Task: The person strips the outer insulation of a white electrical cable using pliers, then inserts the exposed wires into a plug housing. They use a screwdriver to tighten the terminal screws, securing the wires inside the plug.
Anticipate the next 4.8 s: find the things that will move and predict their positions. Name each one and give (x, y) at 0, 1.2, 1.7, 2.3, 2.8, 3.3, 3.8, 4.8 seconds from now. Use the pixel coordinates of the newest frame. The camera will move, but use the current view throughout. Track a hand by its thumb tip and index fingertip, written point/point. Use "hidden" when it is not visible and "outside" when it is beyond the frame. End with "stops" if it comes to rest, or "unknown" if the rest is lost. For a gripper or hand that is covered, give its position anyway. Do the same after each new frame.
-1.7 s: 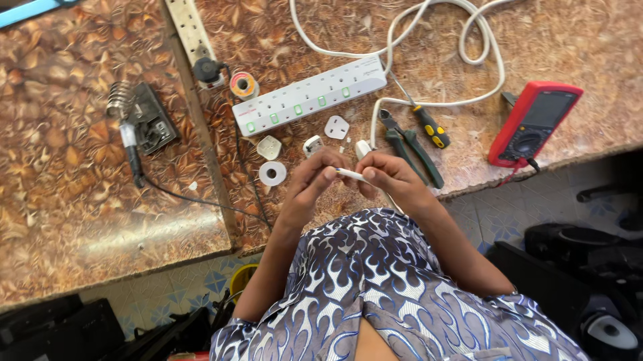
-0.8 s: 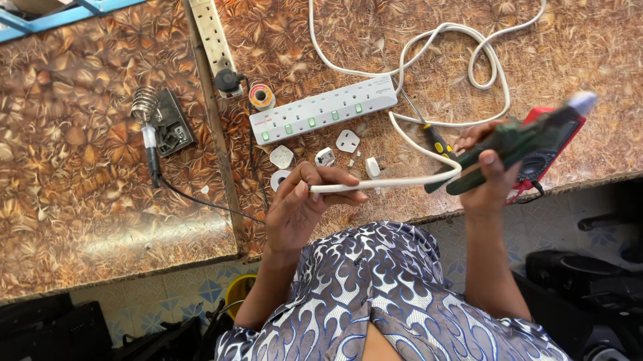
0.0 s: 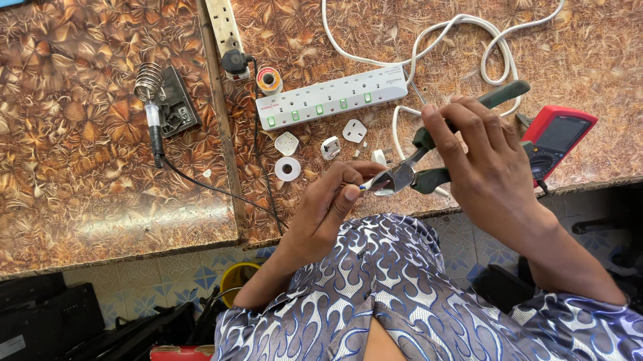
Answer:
white electrical cable: (396, 125) (401, 120) (393, 115) (412, 113) stops
green-handled cutting pliers: (442, 152) (417, 167) (413, 172) (434, 161) (438, 151) (442, 146) (436, 147) (433, 145)
left hand: (356, 187)/(362, 193) (349, 176)/(360, 185) (355, 174)/(368, 187) (361, 173)/(369, 186) (354, 182)/(363, 192) (356, 178)/(365, 191) (349, 177)/(363, 187) (357, 181)/(366, 180)
right hand: (458, 139)/(429, 109) (426, 151)/(418, 138) (417, 163)/(414, 146) (452, 144)/(433, 121) (445, 136)/(425, 108) (460, 127)/(437, 93) (441, 129)/(428, 100) (432, 146)/(423, 111)

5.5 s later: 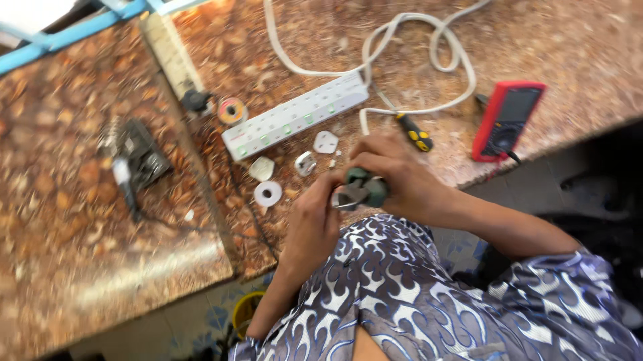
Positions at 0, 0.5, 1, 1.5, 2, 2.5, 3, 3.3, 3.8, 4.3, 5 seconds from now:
white electrical cable: (364, 118) (287, 132) (360, 105) (404, 140) (395, 130) stops
green-handled cutting pliers: (364, 189) (288, 204) (357, 141) (390, 116) (397, 122) stops
left hand: (340, 189)/(349, 183) (266, 236)/(281, 233) (315, 182)/(327, 192) (361, 165)/(367, 178) (363, 168)/(363, 186) (356, 164)/(361, 181) (366, 158)/(373, 177) (358, 157)/(366, 174) (379, 175)/(377, 189) (381, 166)/(381, 174) (374, 167)/(383, 185)
right hand: (346, 197)/(348, 178) (278, 231)/(263, 223) (358, 158)/(349, 131) (385, 129)/(392, 107) (368, 172)/(372, 176) (376, 171)/(372, 185) (403, 160)/(389, 172) (407, 146)/(389, 159) (417, 151)/(380, 186) (392, 156)/(386, 183) (392, 159)/(383, 161)

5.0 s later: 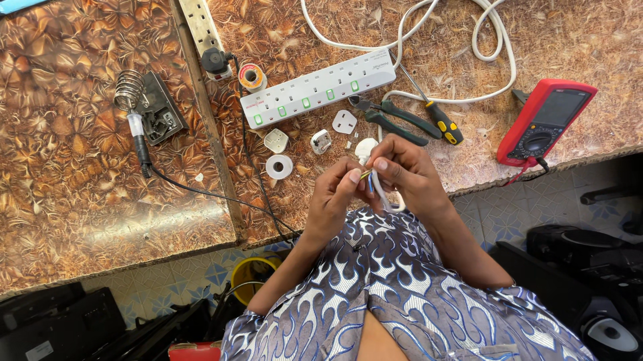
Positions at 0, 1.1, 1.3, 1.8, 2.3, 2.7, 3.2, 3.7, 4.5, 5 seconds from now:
white electrical cable: (380, 130) (382, 133) (380, 133) (382, 133) (380, 131) (380, 132) (380, 131) (376, 127) (372, 111) (373, 112)
green-handled cutting pliers: (392, 117) (392, 117) (392, 117) (392, 117) (392, 117) (392, 117) (392, 117) (389, 115) (392, 148) (390, 155)
left hand: (356, 170)/(365, 189) (345, 163)/(355, 185) (342, 162)/(354, 185) (344, 168)/(355, 189) (369, 179)/(370, 192) (360, 173)/(371, 190) (369, 173)/(364, 190) (349, 165)/(359, 182) (359, 168)/(364, 173) (364, 176)/(365, 181)
right hand: (378, 160)/(369, 161) (366, 189)/(380, 212) (373, 188)/(382, 209) (360, 181)/(359, 167) (379, 149)/(372, 159) (374, 150)/(367, 156) (373, 151)/(366, 153) (390, 134)/(398, 108) (397, 148)/(389, 118) (404, 170)/(382, 121)

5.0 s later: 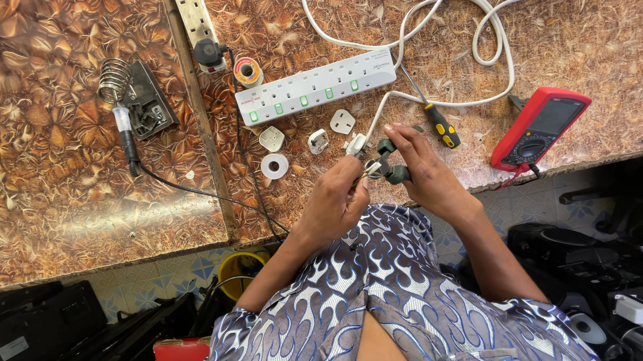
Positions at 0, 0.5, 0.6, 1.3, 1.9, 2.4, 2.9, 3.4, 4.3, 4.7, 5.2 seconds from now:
white electrical cable: (377, 117) (378, 117) (378, 117) (377, 116) (379, 119) (379, 118) (379, 117) (378, 117) (364, 125) (360, 129) (356, 129)
green-handled cutting pliers: (392, 161) (400, 172) (399, 169) (386, 165) (387, 163) (386, 169) (387, 164) (383, 175) (406, 137) stops
left hand: (365, 182)/(366, 186) (376, 195)/(370, 197) (372, 189)/(370, 194) (356, 178)/(362, 187) (358, 176)/(361, 190) (356, 168)/(360, 183) (353, 167)/(355, 184) (353, 169)/(358, 185) (331, 161)/(342, 165) (329, 166)/(326, 160) (338, 174)/(341, 168)
right hand: (403, 175)/(385, 127) (397, 168)/(398, 153) (395, 166)/(398, 153) (391, 171)/(377, 140) (385, 166)/(376, 140) (379, 179)/(379, 164) (391, 178)/(375, 137) (373, 190)/(370, 178) (344, 193)/(342, 147) (355, 172)/(338, 160) (353, 181)/(344, 181)

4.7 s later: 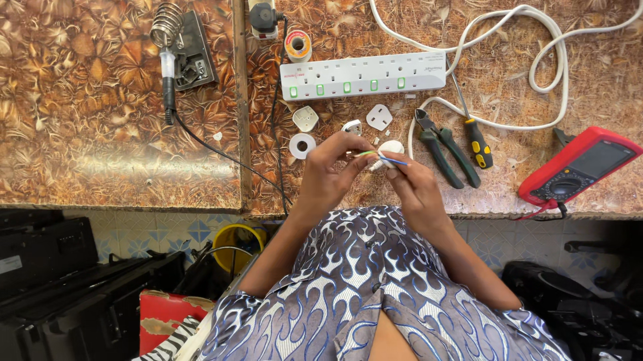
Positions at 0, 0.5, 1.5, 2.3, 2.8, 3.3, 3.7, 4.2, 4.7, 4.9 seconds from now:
white electrical cable: (412, 126) (404, 126) (421, 124) (425, 125) (427, 125) (430, 124) (434, 124) stops
open white plug housing with terminals: (352, 128) (352, 128) (361, 131) (388, 160) (376, 160) (372, 161) (376, 165) (370, 170) (371, 171) (369, 178)
left hand: (374, 156)/(373, 150) (377, 167)/(380, 162) (359, 128)/(352, 125) (386, 155)/(403, 141) (393, 166)/(400, 152) (399, 159)/(395, 154) (404, 166)/(399, 161) (399, 172)/(401, 164) (405, 175)/(405, 173) (394, 171)/(399, 169)
right hand: (394, 170)/(378, 153) (389, 177)/(378, 175) (393, 174)/(388, 177) (410, 160)/(398, 170) (420, 174)/(413, 193) (427, 169)/(409, 168) (416, 158)/(411, 156) (424, 158)/(413, 161) (420, 167)/(417, 165) (421, 163)/(410, 165)

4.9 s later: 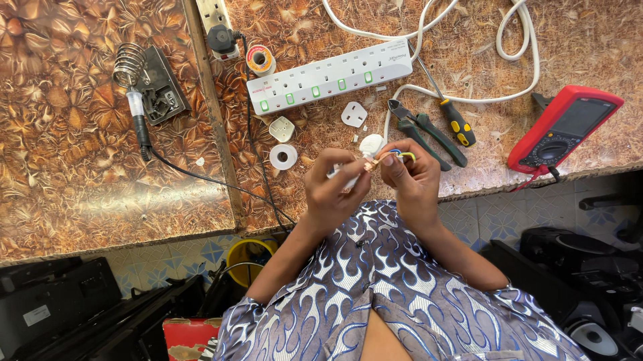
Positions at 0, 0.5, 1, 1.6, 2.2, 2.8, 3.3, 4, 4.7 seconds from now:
white electrical cable: (388, 117) (385, 120) (379, 120) (388, 131) (378, 136) stops
open white plug housing with terminals: (344, 178) (353, 156) (358, 164) (314, 139) (289, 150) (255, 163) (253, 164) (231, 184) (233, 193)
black and yellow screwdriver: (449, 108) (449, 108) (449, 108) (449, 108) (478, 96) (392, 192) (392, 190) (385, 193) (388, 187)
left hand: (364, 167)/(368, 165) (330, 144)/(366, 126) (344, 174)/(372, 131) (296, 143)/(312, 105) (274, 145)/(295, 127) (223, 157)/(262, 154) (222, 154)/(261, 155) (201, 191)/(242, 167) (206, 202)/(249, 175)
right hand: (387, 156)/(379, 159) (407, 183)/(398, 183) (385, 201)/(375, 200) (345, 215)/(341, 196) (476, 110)/(500, 102) (446, 205)/(481, 192) (449, 205)/(482, 194) (473, 211)/(450, 177) (463, 179)/(461, 165)

